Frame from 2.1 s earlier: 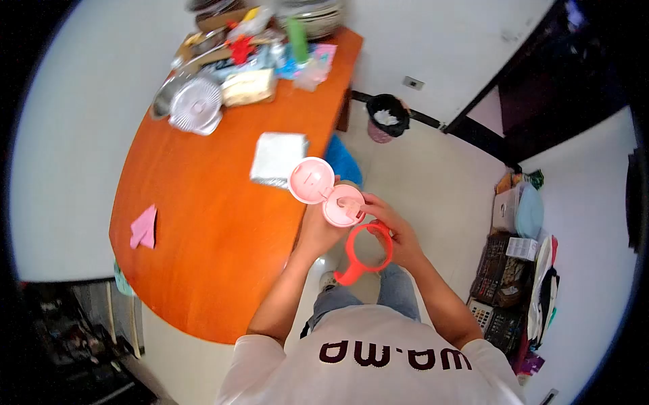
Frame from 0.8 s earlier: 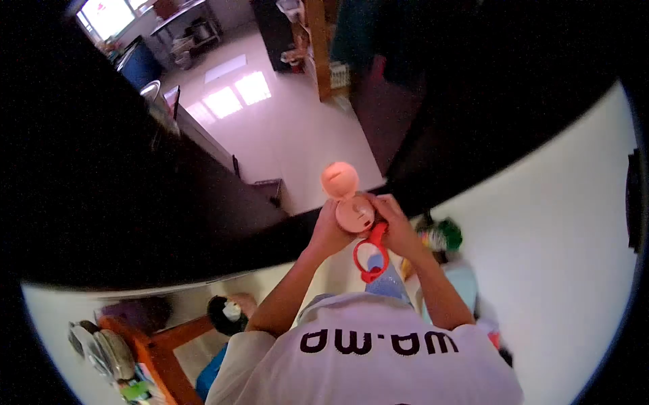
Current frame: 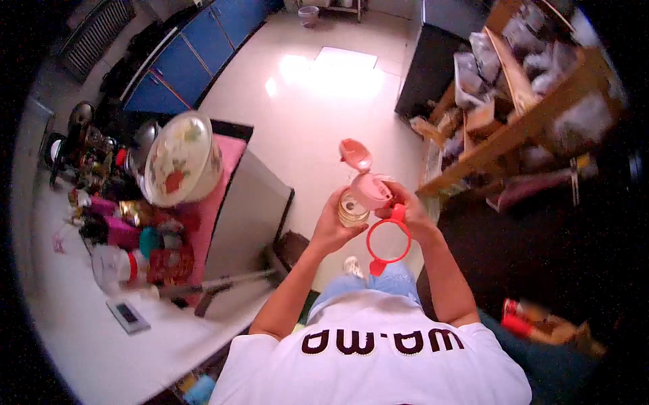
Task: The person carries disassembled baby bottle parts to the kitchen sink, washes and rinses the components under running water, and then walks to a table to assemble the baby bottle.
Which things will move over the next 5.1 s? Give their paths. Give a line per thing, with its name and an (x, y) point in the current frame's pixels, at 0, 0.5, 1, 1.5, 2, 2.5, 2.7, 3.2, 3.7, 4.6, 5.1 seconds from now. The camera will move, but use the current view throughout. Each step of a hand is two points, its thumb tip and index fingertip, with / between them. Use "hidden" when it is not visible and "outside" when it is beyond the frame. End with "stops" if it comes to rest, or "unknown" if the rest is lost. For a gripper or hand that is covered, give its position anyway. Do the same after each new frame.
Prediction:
clear baby bottle: (353, 210) (323, 48) outside outside outside outside outside outside outside stops
pink flip-top bottle lid: (370, 190) (354, 16) outside outside outside outside outside outside stops
red bottle handle ring: (388, 241) (366, 36) outside outside outside outside outside outside outside outside outside
left hand: (368, 227)/(352, 191) (334, 52)/(318, 43) outside outside outside outside outside outside outside stops
right hand: (373, 216)/(370, 181) (357, 23)/(355, 19) outside outside outside outside outside outside outside outside outside

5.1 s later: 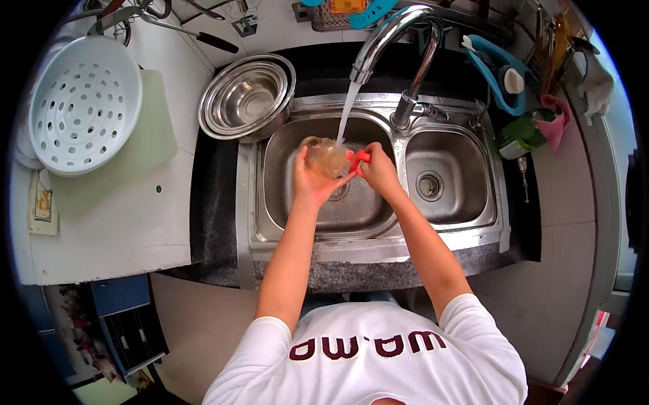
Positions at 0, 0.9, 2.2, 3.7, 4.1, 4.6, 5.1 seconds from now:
clear baby bottle: (327, 159) (329, 146) hidden hidden hidden (339, 162) (326, 172)
pink flip-top bottle lid: (349, 156) hidden hidden hidden (353, 162) (360, 165) (349, 173)
red bottle handle ring: (360, 162) (369, 151) (332, 202) hidden (351, 203) (357, 198) (349, 203)
left hand: (302, 147)/(329, 143) (315, 140)/(342, 132) (322, 137)/(336, 140) (324, 142)/(328, 142) (327, 133)/(341, 136) (323, 148)/(348, 150) (307, 162)/(333, 160)
right hand: (365, 160)/(368, 152) (324, 153)/(331, 130) (337, 158)/(356, 138) (328, 139)/(328, 136) (326, 144)/(334, 140) (411, 158)/(408, 151) (533, 106)/(527, 105)

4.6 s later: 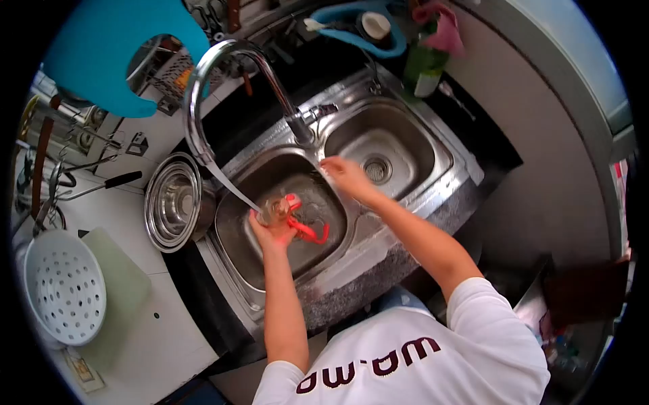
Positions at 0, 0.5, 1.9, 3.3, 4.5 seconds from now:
clear baby bottle: (272, 212) (267, 227) (263, 236) (220, 246) (243, 249)
pink flip-top bottle lid: (291, 201) (286, 214) (275, 230) hidden (223, 234)
red bottle handle ring: (306, 231) (303, 240) (295, 259) hidden (243, 251)
left hand: (251, 209)/(273, 196) (246, 229)/(267, 213) (239, 237)/(262, 225) (207, 245)/(225, 223) (221, 243)/(233, 225)
right hand: (324, 168)/(321, 163) (405, 32)/(401, 36) (305, 224)/(293, 214) (211, 248)/(206, 229) (237, 266)/(229, 234)

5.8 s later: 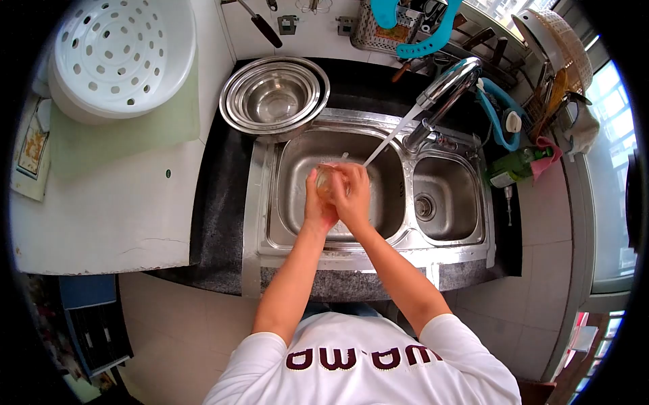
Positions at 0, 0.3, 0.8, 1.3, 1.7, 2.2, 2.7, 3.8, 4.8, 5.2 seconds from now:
clear baby bottle: (328, 183) (332, 185) (358, 169) (355, 170) (357, 165) (349, 167) (345, 172) (350, 174) (346, 164) (362, 176)
left hand: (313, 171)/(338, 168) (308, 171)/(337, 163) (338, 157)/(357, 161) (342, 153)/(360, 157) (339, 155)/(359, 153) (336, 157)/(360, 158) (329, 157)/(350, 157) (333, 165)/(357, 162) (334, 153)/(352, 152) (348, 160)/(355, 158)
right hand: (333, 179)/(337, 167) (357, 175)/(344, 173) (359, 153)/(364, 154) (356, 160)/(360, 159) (358, 147)/(362, 149) (354, 158)/(358, 154) (356, 162)/(352, 159) (357, 168)/(357, 157) (339, 172)/(343, 152) (363, 164)/(363, 158)

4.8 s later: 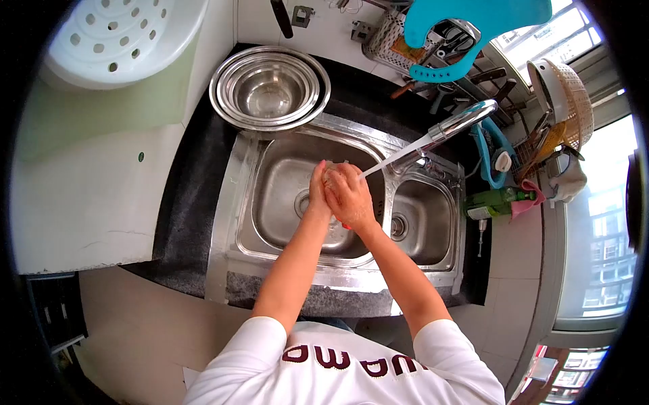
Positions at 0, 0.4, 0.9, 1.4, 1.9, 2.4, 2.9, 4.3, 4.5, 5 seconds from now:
clear baby bottle: (334, 177) (346, 191) (342, 194) (349, 188) (349, 188) (343, 205) (343, 207) (342, 196) (340, 212) (350, 193)
pink flip-top bottle lid: hidden (329, 171) (318, 175) (312, 177) (309, 180) (321, 181) (327, 182) (315, 189) (324, 186) (324, 187)
red bottle handle ring: (347, 225) (337, 213) (314, 199) (310, 199) (308, 202) (316, 216) (320, 219) (314, 218) (315, 225) (325, 218)
left hand: (322, 163)/(341, 165) (334, 172)/(342, 170) (316, 174)/(322, 176) (318, 186)/(309, 181) (314, 186)/(301, 177) (321, 185)/(325, 183) (333, 178)/(337, 181) (313, 184)/(320, 187) (318, 182)/(327, 186) (322, 184)/(333, 186)
right hand: (325, 185)/(333, 164) (351, 180)/(351, 172) (335, 210)/(347, 174) (339, 209)/(353, 173) (339, 206)/(351, 173) (351, 188)/(334, 193) (344, 212)/(343, 187) (342, 190)/(345, 177) (346, 187)/(328, 197) (350, 195)/(357, 173)

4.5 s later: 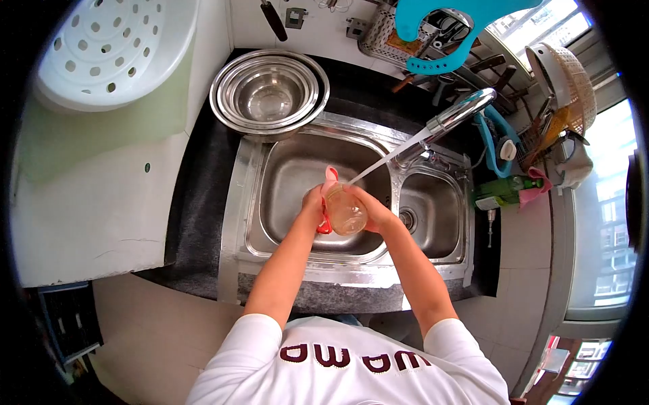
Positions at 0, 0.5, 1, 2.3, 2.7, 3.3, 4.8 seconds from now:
clear baby bottle: (346, 210) (354, 190) (350, 183) (354, 214) (408, 221) (460, 334) (354, 226)
pink flip-top bottle lid: (330, 184) (330, 186) (327, 187) (327, 195) (327, 192) (327, 193) (343, 177)
red bottle handle ring: (323, 223) (333, 216) (333, 215) (324, 234) (330, 220) (332, 220) (342, 214)
left hand: (324, 181)/(333, 184) (328, 183)/(339, 184) (327, 185)/(338, 185) (332, 192)/(341, 194) (324, 186)/(332, 189) (326, 187)/(332, 190) (330, 170)/(346, 171)
right hand: (350, 185)/(333, 195) (354, 192)/(360, 169) (348, 196)/(358, 165) (378, 192)/(342, 198) (399, 238)/(408, 209) (450, 385)/(462, 352) (351, 183)/(357, 179)

